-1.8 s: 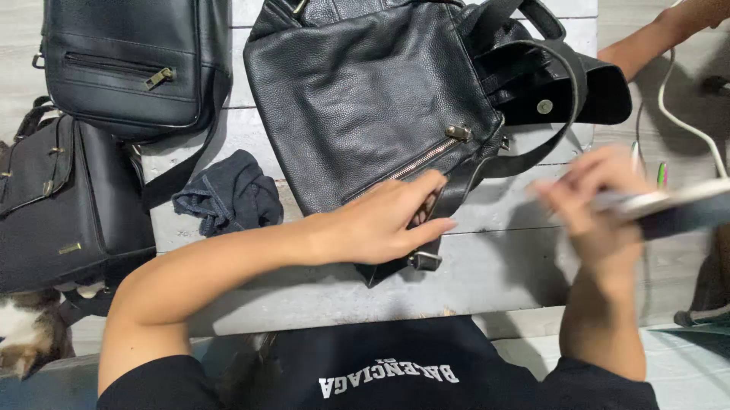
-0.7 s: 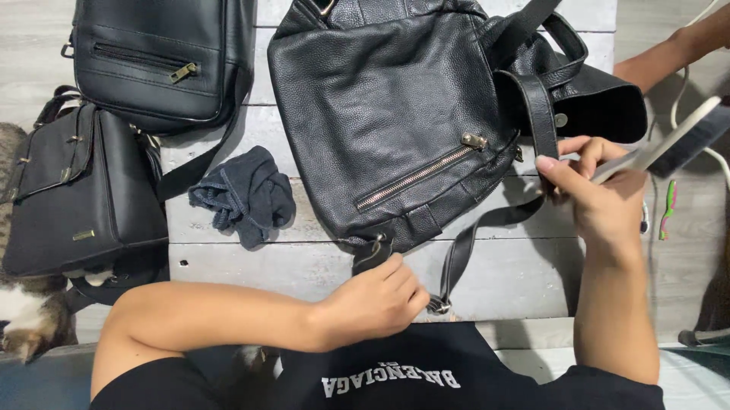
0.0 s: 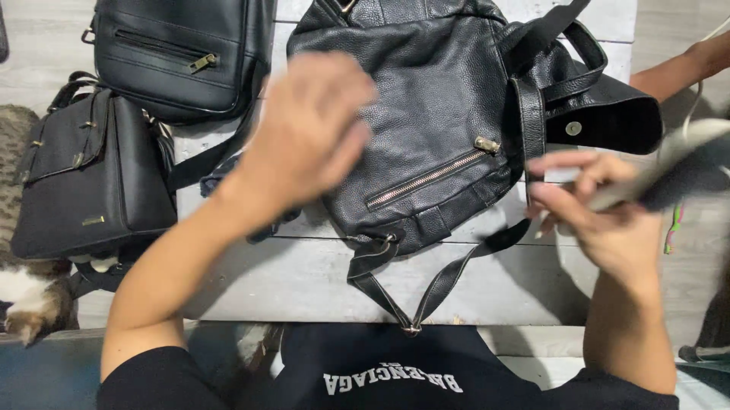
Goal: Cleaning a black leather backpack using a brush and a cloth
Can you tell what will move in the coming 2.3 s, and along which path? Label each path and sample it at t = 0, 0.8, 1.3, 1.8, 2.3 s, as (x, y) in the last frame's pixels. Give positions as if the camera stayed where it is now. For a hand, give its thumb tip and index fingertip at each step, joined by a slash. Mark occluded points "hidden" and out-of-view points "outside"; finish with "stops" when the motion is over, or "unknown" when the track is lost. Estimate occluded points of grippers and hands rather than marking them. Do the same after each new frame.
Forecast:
black pebbled leather backpack: (420, 116) (425, 112) (426, 111) (434, 106) (428, 111)
white brush with dark bristles: (659, 177) (606, 126) (573, 119) (568, 88) (558, 91)
left hand: (363, 121)/(365, 90) (340, 55)/(325, 15) (392, 38)/outside (372, 38)/outside (357, 43)/(343, 16)
right hand: (540, 191)/(585, 206) (552, 137)/(586, 160) (526, 140)/(559, 154) (527, 103)/(566, 115) (518, 110)/(536, 103)

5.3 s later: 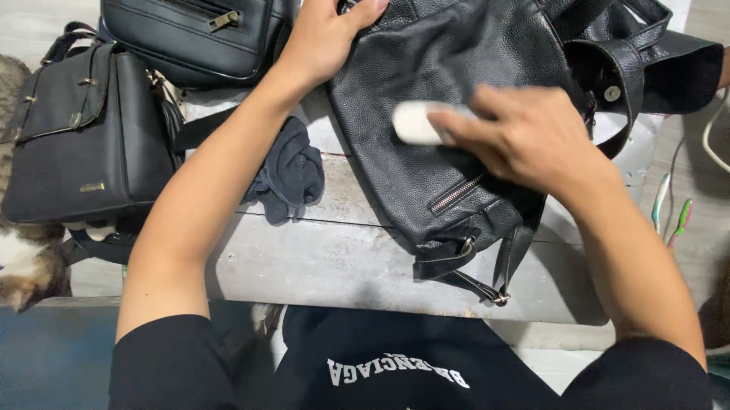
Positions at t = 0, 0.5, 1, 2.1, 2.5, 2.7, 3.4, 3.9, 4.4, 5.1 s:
black pebbled leather backpack: hidden (462, 103) (469, 99) (471, 103) (472, 102) (469, 103) (469, 104) (474, 107) stops
white brush with dark bristles: (456, 125) (452, 44) (491, 123) (497, 115) (508, 41) (560, 119) (574, 125) (509, 188) (522, 211) (480, 229)
right hand: (455, 132)/(434, 110) (445, 47)/(429, 27) (486, 134)/(473, 104) (484, 122)/(492, 91) (491, 46)/(511, 8) (544, 126)/(560, 106) (568, 135)/(576, 104) (504, 200)/(501, 159) (519, 225)/(514, 186) (482, 254)/(454, 216)

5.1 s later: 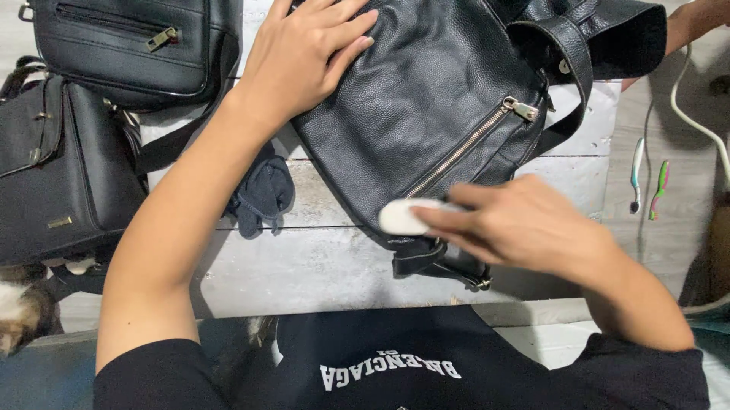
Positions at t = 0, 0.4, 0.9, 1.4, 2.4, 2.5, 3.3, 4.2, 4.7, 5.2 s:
black pebbled leather backpack: (424, 97) (423, 95) (414, 91) (409, 91) (414, 95) (416, 91) (426, 94) stops
white brush with dark bristles: (443, 218) (491, 179) (452, 75) (436, 30) (387, 67) (416, 55) (499, 154) (541, 150) (504, 210) (523, 189)
left hand: (369, 40)/(374, 17) (368, 41)/(373, 18) (324, 1)/outside outside outside/(347, 2) (349, 23)/(348, 4) (360, 30)/(355, 1) (361, 28)/(364, 5) (361, 32)/(364, 7) (338, 35)/(370, 8)
right hand: (448, 242)/(416, 208) (501, 192)/(465, 169) (444, 83)/(440, 49) (429, 37)/(429, 0) (372, 86)/(365, 46) (404, 65)/(405, 26) (493, 165)/(486, 130) (535, 156)/(534, 128) (501, 225)/(485, 190) (521, 195)/(522, 163)

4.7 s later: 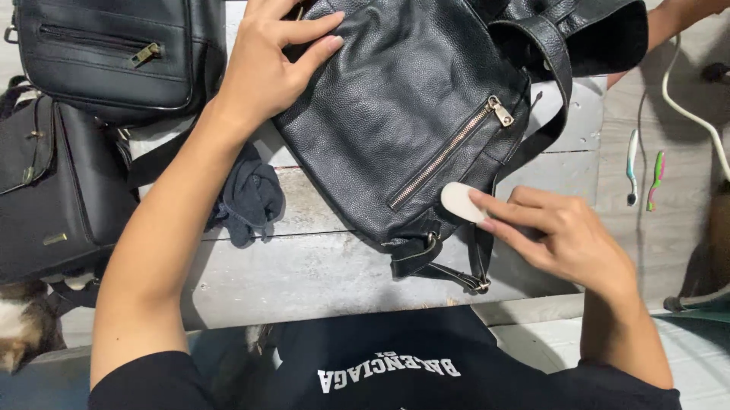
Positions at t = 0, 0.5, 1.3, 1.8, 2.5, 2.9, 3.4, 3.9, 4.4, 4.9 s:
black pebbled leather backpack: (408, 98) (408, 97) (404, 96) (412, 96) (405, 96) (409, 99) (407, 99) (407, 95) (407, 88) (406, 52)
white brush with dark bristles: (490, 212) (510, 189) (511, 214) (631, 172) (601, 53) (486, 37) (451, 32) (518, 158) (493, 202) (510, 137)
left hand: (340, 42)/(342, 17) (317, 46)/(346, 18) (423, 299)/(429, 273) (367, 148)/(384, 149) (320, 160)/(308, 191) (328, 226)/(379, 126) (241, 158)/(237, 161) (399, 253)/(434, 208) (384, 184)/(353, 164) (401, 139)/(358, 133)
right hand: (488, 226)/(470, 193) (508, 195)/(507, 164) (488, 246)/(514, 251) (580, 183)/(582, 204) (546, 54)/(556, 46) outside/(419, 8) (434, 62)/(459, 60) (487, 178)/(526, 177) (480, 197)/(506, 197) (510, 145)/(522, 134)

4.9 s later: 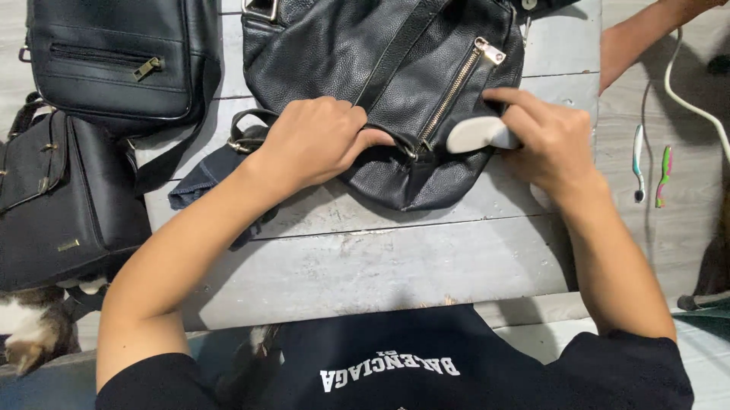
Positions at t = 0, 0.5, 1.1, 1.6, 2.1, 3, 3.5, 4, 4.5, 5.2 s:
white brush with dark bristles: (500, 133) (531, 80) (521, 103) (523, 139) (473, 200) (518, 123) (514, 83) (501, 175) (525, 53) (470, 187)
left hand: (390, 138)/(349, 134) (397, 145)/(358, 149) (396, 141)/(353, 150) (395, 139)/(356, 144) (396, 141)/(353, 149) (396, 142)/(353, 150) (394, 138)/(355, 145) (396, 140)/(353, 146) stops
right hand: (501, 141)/(511, 130) (521, 76)/(531, 46) (515, 98)/(512, 75) (517, 143)/(510, 113) (468, 213)/(462, 175) (511, 116)/(514, 91) (509, 77)/(517, 49) (497, 186)/(492, 155) (521, 47)/(536, 15) (465, 192)/(463, 163)

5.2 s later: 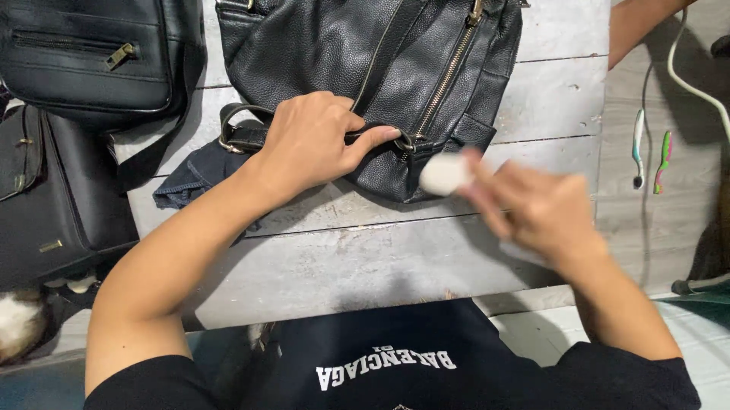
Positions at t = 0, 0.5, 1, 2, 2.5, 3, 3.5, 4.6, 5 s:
white brush with dark bristles: (474, 182) (514, 137) (580, 64) (573, 58) stops
dark blue-grey cloth: (194, 180) (194, 180) (242, 185) (502, 168) (477, 120) (479, 96) (473, 16) (574, 101) (579, 100)
left hand: (396, 133)/(348, 144) (396, 132)/(344, 145) (274, 195)/(205, 139) (462, 194)/(471, 118) (417, 166)/(442, 133) (412, 163)/(440, 136) (411, 163)/(438, 136) (389, 200)/(439, 146) (504, 181)/(505, 192)
right hand: (468, 186)/(466, 156) (509, 136)/(516, 103) (561, 83)/(591, 36) (495, 180)/(525, 136) (475, 137)/(481, 107) (484, 106)/(494, 69) (484, 19)/outside (600, 95)/(609, 81) (610, 99)/(617, 89)

